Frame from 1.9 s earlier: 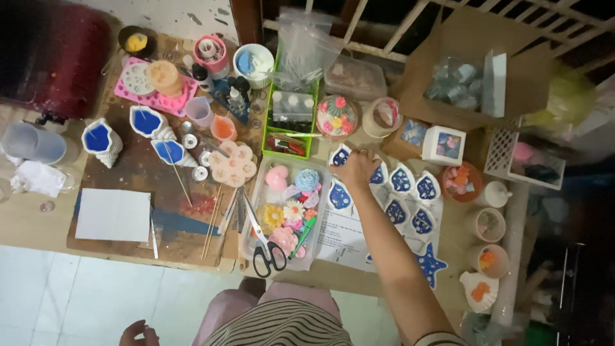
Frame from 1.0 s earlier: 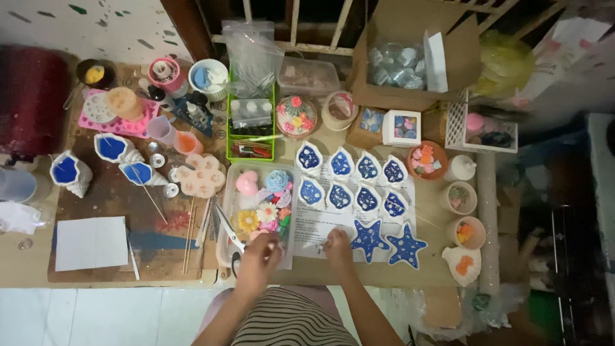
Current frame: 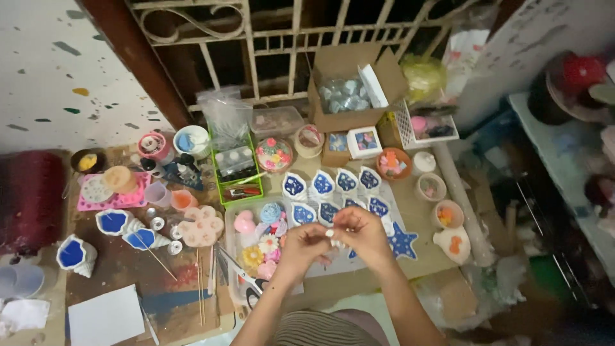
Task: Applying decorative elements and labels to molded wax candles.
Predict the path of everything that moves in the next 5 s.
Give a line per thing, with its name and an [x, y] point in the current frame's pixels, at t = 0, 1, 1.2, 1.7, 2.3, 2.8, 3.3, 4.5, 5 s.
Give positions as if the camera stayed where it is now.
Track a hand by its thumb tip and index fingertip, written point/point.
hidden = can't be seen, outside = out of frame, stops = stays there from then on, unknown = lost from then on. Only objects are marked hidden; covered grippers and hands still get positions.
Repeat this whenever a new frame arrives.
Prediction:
small white printed label: [333, 238] [364, 237] [386, 233] [418, 225] [419, 223] [422, 224] [424, 224] [426, 228] [437, 234]
left hand: [329, 244]/[332, 237] [366, 243]/[365, 239] [388, 240]/[389, 238] [419, 233]/[418, 231] [422, 229]/[421, 226] [424, 230]/[425, 229] [428, 231]/[429, 230] [427, 236]/[427, 231] [435, 241]/[435, 231]
right hand: [332, 233]/[336, 226] [378, 250]/[373, 245] [401, 246]/[395, 241] [433, 234]/[426, 230] [431, 233]/[427, 229] [434, 233]/[429, 229] [435, 234]/[430, 231] [438, 239]/[433, 233] [445, 239]/[446, 235]

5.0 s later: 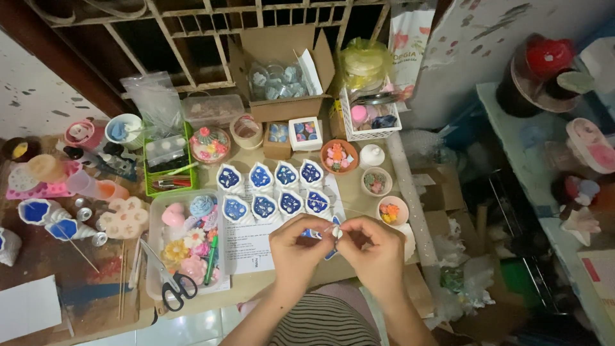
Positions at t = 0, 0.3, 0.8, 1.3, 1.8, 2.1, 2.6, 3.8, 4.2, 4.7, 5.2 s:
small white printed label: [333, 227] [327, 227] [328, 233] [330, 236] [328, 234] [332, 238] [333, 239] [330, 237] [329, 240] [331, 243] [351, 254]
left hand: [330, 235]/[329, 224] [332, 239]/[333, 235] [330, 244]/[331, 236] [330, 247]/[332, 238] [331, 245]/[333, 238] [331, 248]/[331, 236] [337, 250]/[336, 240] [333, 250]/[335, 242] [335, 251]/[334, 241] [336, 254]/[333, 244] [346, 257]/[348, 243]
right hand: [342, 233]/[344, 229] [346, 246]/[343, 240] [346, 248]/[342, 240] [346, 251]/[342, 244] [347, 252]/[343, 243] [346, 249]/[345, 240] [350, 252]/[353, 247] [351, 253]/[350, 246] [347, 254]/[348, 248] [348, 253]/[353, 247] [358, 255]/[356, 250]

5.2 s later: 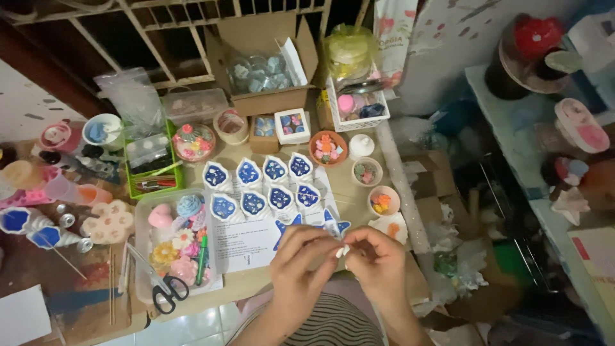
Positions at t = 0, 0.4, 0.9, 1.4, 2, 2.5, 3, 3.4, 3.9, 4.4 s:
white shell candle with blue wax: [215, 175] [215, 175] [215, 175] [215, 175] [215, 175] [215, 173] [212, 168] [214, 176] [220, 191] [219, 195]
small white printed label: [340, 251] [366, 241] [375, 226] [384, 228] [309, 241] [328, 235] [339, 232] [253, 181] [231, 201] [231, 207]
left hand: [334, 255]/[335, 242] [355, 242]/[358, 233] [358, 231]/[362, 227] [371, 228]/[374, 225] [296, 235]/[298, 232] [226, 185]/[204, 169] [224, 179]/[191, 154] [191, 184]/[208, 154] [193, 202]/[230, 168] [195, 206]/[232, 173]
right hand: [348, 251]/[346, 246] [375, 248]/[375, 243] [492, 257]/[502, 270] [440, 228]/[431, 227] [317, 259]/[307, 247] unknown

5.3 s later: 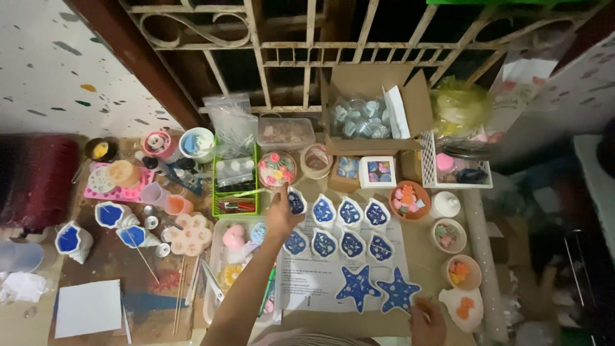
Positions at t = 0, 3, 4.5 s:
white shell candle with blue wax: [377, 214] [332, 254] [314, 275]
left hand: [304, 215]/[285, 179] outside [309, 290]/[309, 285]
right hand: [414, 306]/[417, 301] [338, 267]/[341, 245] [320, 296]/[317, 281]

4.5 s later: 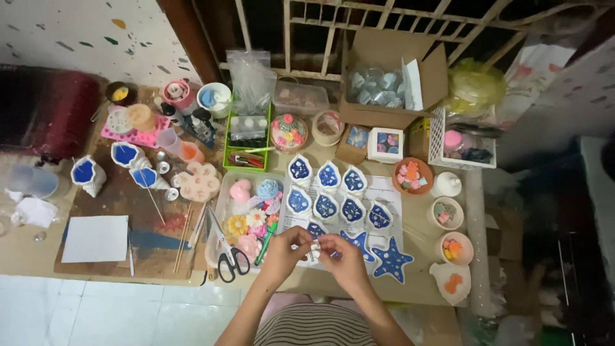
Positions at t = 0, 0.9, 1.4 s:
small white printed label: [315, 250] [355, 249] [379, 269]
left hand: [310, 246]/[310, 242] [352, 260]/[356, 242] [373, 269]/[383, 265]
right hand: [319, 254]/[318, 240] [363, 258]/[363, 251] [391, 278]/[385, 271]

